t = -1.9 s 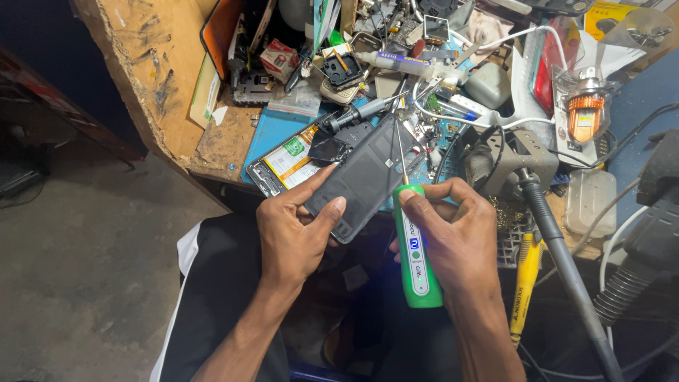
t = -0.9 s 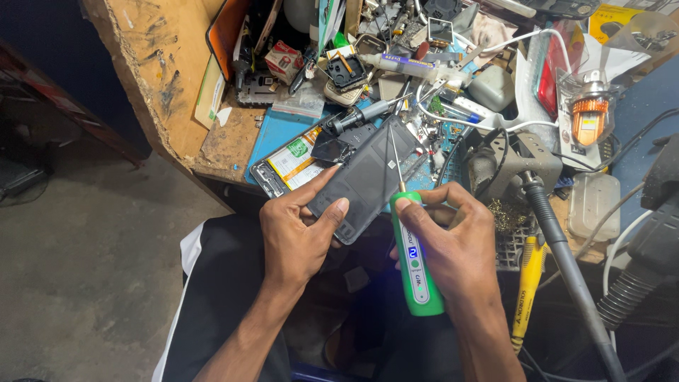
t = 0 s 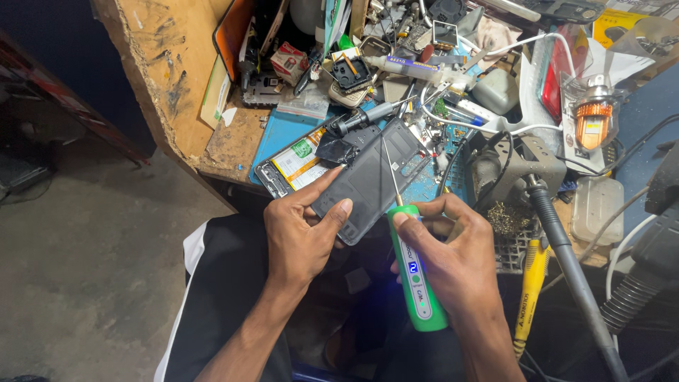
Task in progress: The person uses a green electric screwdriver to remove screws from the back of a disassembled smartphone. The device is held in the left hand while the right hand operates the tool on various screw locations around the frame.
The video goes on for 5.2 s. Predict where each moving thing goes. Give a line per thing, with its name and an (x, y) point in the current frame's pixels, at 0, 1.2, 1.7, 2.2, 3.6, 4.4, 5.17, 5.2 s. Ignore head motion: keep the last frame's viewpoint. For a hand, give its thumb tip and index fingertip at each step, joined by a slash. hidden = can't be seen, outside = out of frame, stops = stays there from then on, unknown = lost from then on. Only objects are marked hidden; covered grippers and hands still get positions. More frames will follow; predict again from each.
right hand: (397, 216)/(406, 217) (397, 221)/(403, 221) (384, 248)/(392, 239) (391, 238)/(398, 234) (409, 201)/(417, 206) (410, 202)/(419, 207) (404, 198)/(415, 200) (403, 199)/(415, 200)

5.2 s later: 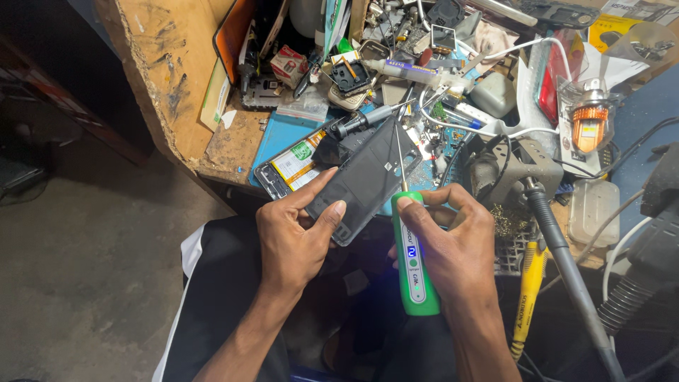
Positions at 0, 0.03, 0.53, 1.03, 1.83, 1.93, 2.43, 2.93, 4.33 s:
right hand: (401, 201)/(413, 203) (401, 202)/(413, 203) (395, 210)/(404, 212) (382, 237)/(391, 233) (376, 239)/(386, 234) (377, 237)/(387, 232) (378, 238)/(386, 232) (374, 249)/(383, 243) (373, 247)/(381, 241)

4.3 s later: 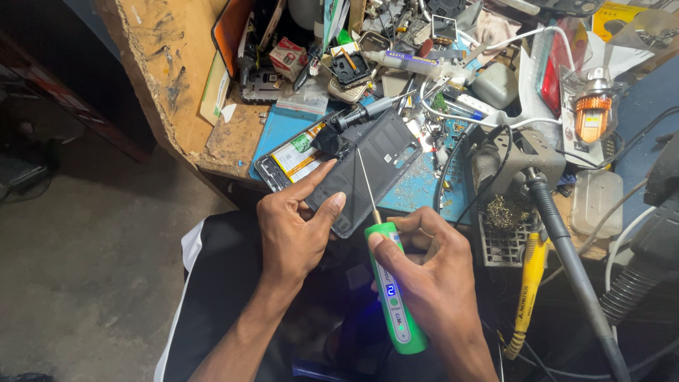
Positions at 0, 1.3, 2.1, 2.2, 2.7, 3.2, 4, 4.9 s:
left hand: (345, 196)/(333, 160) (344, 199)/(331, 162) (344, 196)/(331, 158) (345, 190)/(329, 155) (329, 178)/(331, 169) (322, 178)/(319, 190) (329, 186)/(330, 183) (318, 177)/(314, 179)
right hand: (374, 239)/(382, 234) (373, 238)/(382, 234) (377, 221)/(390, 217) (378, 227)/(391, 219) (362, 283)/(375, 259) (360, 291)/(380, 274) (369, 285)/(388, 265) (369, 292)/(377, 273)

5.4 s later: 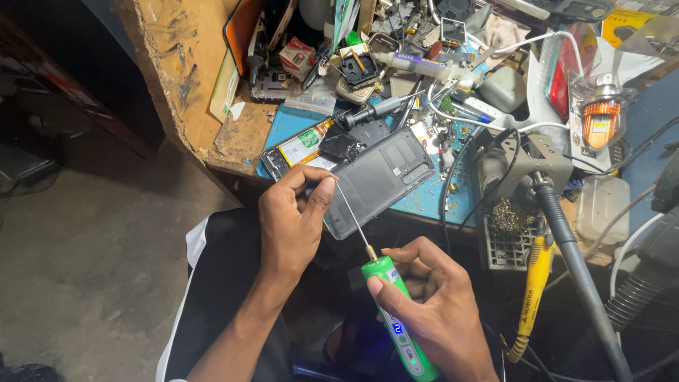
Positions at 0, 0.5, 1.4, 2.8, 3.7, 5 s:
left hand: (334, 179)/(333, 185) (330, 177)/(327, 185) (299, 171)/(292, 161) (337, 192)/(333, 173) stops
right hand: (373, 283)/(387, 267) (369, 287)/(379, 268) (385, 266)/(396, 253) (372, 265)/(382, 250) stops

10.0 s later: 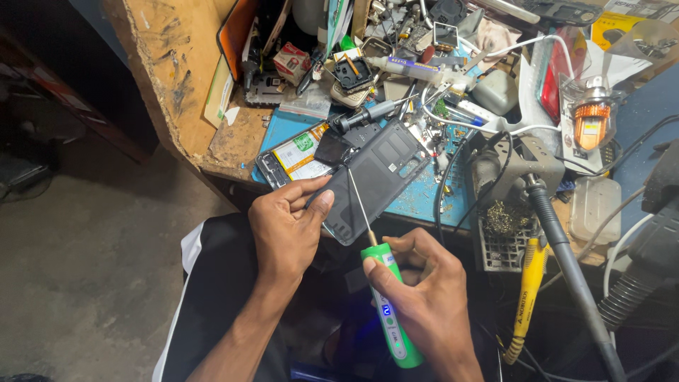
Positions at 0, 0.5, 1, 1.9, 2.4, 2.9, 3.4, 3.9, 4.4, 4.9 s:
left hand: (332, 197)/(329, 178) (333, 195)/(328, 176) (333, 194)/(330, 176) (333, 196)/(330, 178) (332, 196)/(329, 177) (332, 200)/(331, 178) (336, 196)/(337, 186) (326, 189)/(322, 195) (300, 179)/(312, 192) (289, 183)/(291, 183)
right hand: (369, 264)/(381, 251) (367, 261)/(379, 249) (368, 258)/(381, 248) (372, 259)/(386, 248) (375, 250)/(390, 243) (379, 261)/(392, 248) (368, 297)/(381, 277) (366, 301)/(373, 282) (382, 293)/(389, 272) (390, 269)/(395, 247)

